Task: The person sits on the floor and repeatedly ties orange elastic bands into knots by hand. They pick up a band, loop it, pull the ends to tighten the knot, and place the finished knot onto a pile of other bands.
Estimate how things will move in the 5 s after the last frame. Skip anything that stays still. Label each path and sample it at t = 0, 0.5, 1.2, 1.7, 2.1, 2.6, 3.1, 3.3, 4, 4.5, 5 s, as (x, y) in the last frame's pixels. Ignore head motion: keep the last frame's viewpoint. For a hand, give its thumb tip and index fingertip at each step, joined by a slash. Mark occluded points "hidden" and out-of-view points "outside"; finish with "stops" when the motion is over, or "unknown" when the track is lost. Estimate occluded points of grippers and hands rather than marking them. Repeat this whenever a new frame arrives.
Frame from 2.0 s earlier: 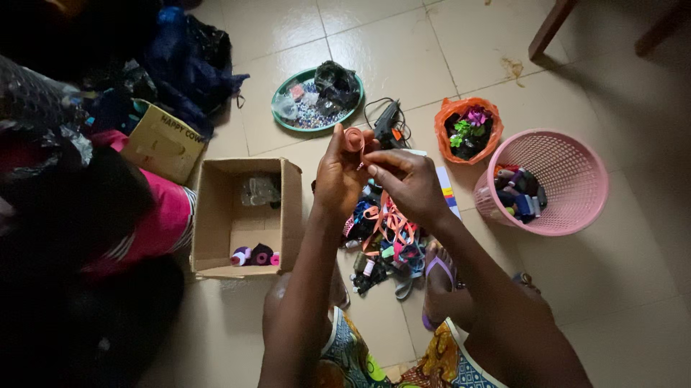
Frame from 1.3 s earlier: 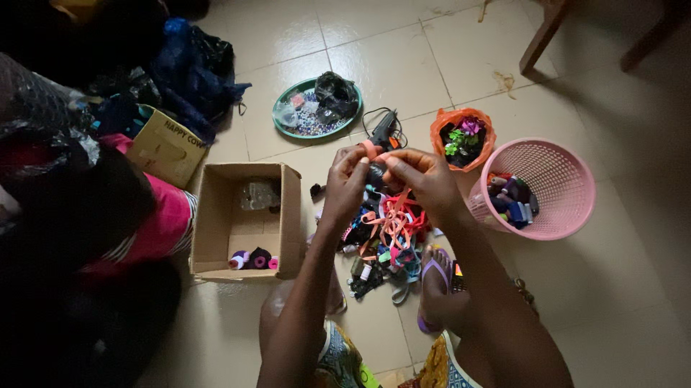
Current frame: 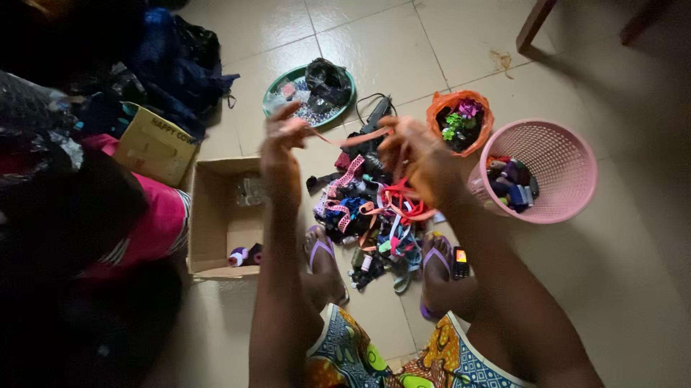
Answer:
peach-orange elastic band: (313, 131) (347, 144) (357, 145) (356, 139) (354, 143) (356, 137) (356, 139) (355, 139) (343, 140) stops
left hand: (281, 129)/(304, 125) (326, 119)/(355, 115) (345, 125)/(372, 129) (344, 126)/(371, 127) (333, 123)/(371, 127) (350, 132)/(374, 135) (348, 132)/(368, 142) (349, 132)/(370, 140) (321, 122)/(355, 128) (321, 124)/(356, 132) (328, 124)/(341, 146)
right hand: (412, 123)/(387, 130) (364, 153)/(362, 125) (362, 155)/(358, 140) (361, 152)/(356, 138) (360, 149)/(353, 135) (363, 150)/(359, 133) (365, 149)/(358, 134) (363, 147)/(356, 132) (369, 142)/(367, 138) (364, 155)/(360, 146) (357, 159)/(355, 148)

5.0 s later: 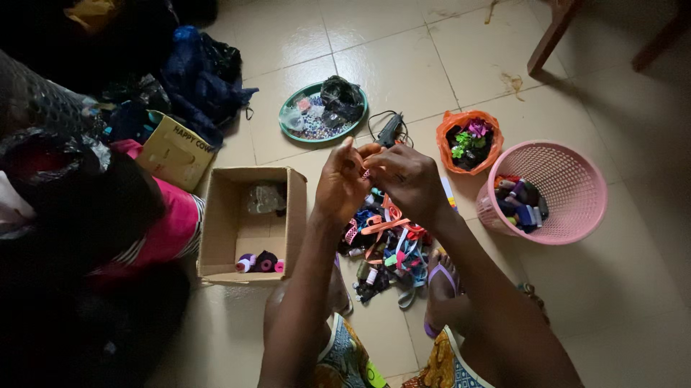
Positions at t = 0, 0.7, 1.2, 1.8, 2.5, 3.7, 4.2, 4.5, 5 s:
peach-orange elastic band: (356, 158) (351, 151) (358, 141) (379, 145) (340, 116) (322, 180) (375, 166) (363, 159) (371, 159)
left hand: (343, 139)/(354, 159) (331, 137)/(362, 141) (347, 148)/(364, 131) (374, 157)/(379, 152) (248, 134)/(264, 126) (271, 128)/(285, 140) (364, 162)/(368, 170) (345, 140)/(371, 154) (360, 141)/(377, 156)
right hand: (369, 173)/(368, 162) (370, 172)/(366, 161) (374, 169)/(366, 164) (398, 143)/(382, 147) (556, 97)/(549, 110) (459, 133)/(445, 135) (430, 133)/(416, 131) (391, 170)/(389, 161) (377, 168)/(377, 152)

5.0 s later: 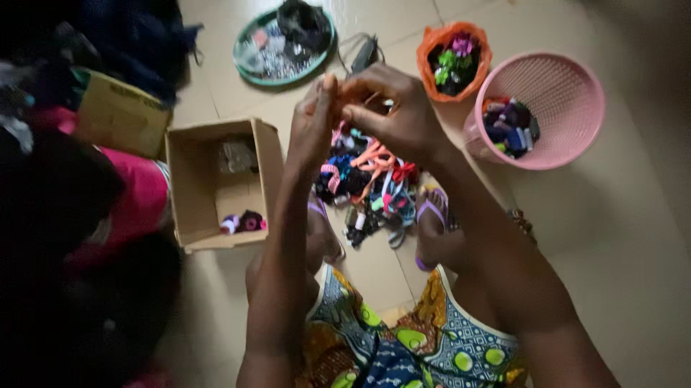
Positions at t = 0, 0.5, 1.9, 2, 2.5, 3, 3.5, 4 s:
peach-orange elastic band: (339, 105) (342, 105) (329, 102) (329, 101) (322, 103) (324, 103) (312, 97) (312, 90)
left hand: (323, 84)/(348, 100) (325, 82)/(348, 97) (305, 76)/(348, 91) (306, 81)/(347, 95) (304, 77)/(345, 87) (304, 77)/(342, 87) (288, 80)/(318, 95) (285, 80)/(323, 78)
right hand: (346, 115)/(344, 95) (345, 122)/(341, 90) (352, 103)/(349, 90) (351, 101)/(347, 89) (343, 112)/(341, 103) (341, 117)/(338, 103) stops

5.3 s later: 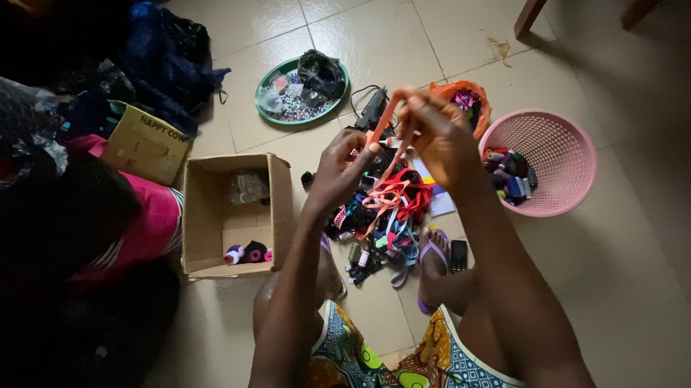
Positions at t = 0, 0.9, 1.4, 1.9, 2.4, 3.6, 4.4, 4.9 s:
peach-orange elastic band: (375, 135) (364, 120) (360, 122) (362, 134) (365, 155) (349, 134) (337, 143) (333, 142)
left hand: (374, 147)/(374, 151) (353, 132)/(373, 124) (358, 141)/(370, 126) (346, 129)/(369, 128) (354, 139)/(371, 153) (326, 119)/(363, 120) (310, 118)/(356, 126) (314, 123)/(352, 128)
right hand: (418, 103)/(400, 97) (368, 129)/(375, 114) (370, 129)/(372, 115) (387, 117)/(380, 109) (369, 154)/(364, 145) (366, 143)/(363, 127) (360, 151)/(357, 140) (355, 158)/(349, 143)

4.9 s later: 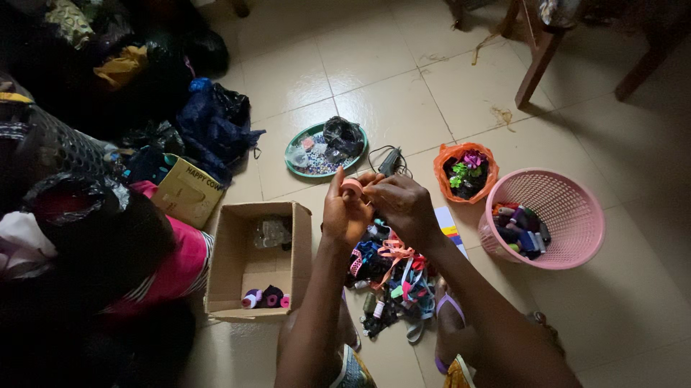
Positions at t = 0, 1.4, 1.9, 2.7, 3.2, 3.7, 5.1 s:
peach-orange elastic band: (352, 188) (367, 172) (377, 174) (369, 163) (320, 169) (358, 183) (360, 187)
left hand: (336, 171)/(368, 176) (362, 177)/(374, 172) (374, 182)/(380, 179) (354, 176)/(358, 175) (275, 174)/(292, 164) (342, 179)/(365, 173) (347, 166)/(383, 162)
right hand: (372, 201)/(367, 188) (390, 182)/(377, 182) (404, 171)/(390, 170) (470, 133)/(452, 127) (457, 147)/(443, 142) (386, 187)/(389, 180) (396, 178)/(393, 180)

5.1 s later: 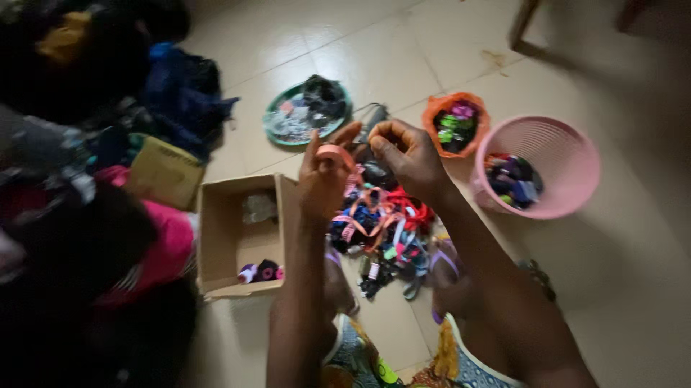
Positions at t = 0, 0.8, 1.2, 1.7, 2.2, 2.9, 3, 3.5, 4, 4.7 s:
peach-orange elastic band: (334, 154) (331, 155) (345, 168) (344, 159) (325, 156) (318, 154) (318, 154) (316, 152) (316, 133) (331, 132)
left hand: (316, 132)/(356, 123) (321, 142)/(325, 134) (341, 156)/(346, 146) (323, 136)/(353, 150) (304, 132)/(343, 136) (300, 131)/(345, 134) (300, 131)/(344, 135) (293, 134)/(335, 138) (296, 133)/(320, 132) (330, 143)/(342, 135)
right hand: (372, 140)/(369, 142) (637, 272)/(677, 256) (515, 189)/(521, 174) (338, 167)/(335, 145) (341, 160)/(335, 145) (338, 165)/(333, 154) (337, 165)/(332, 154) (340, 165)/(331, 157) (337, 167)/(330, 162) (356, 144)/(344, 146)

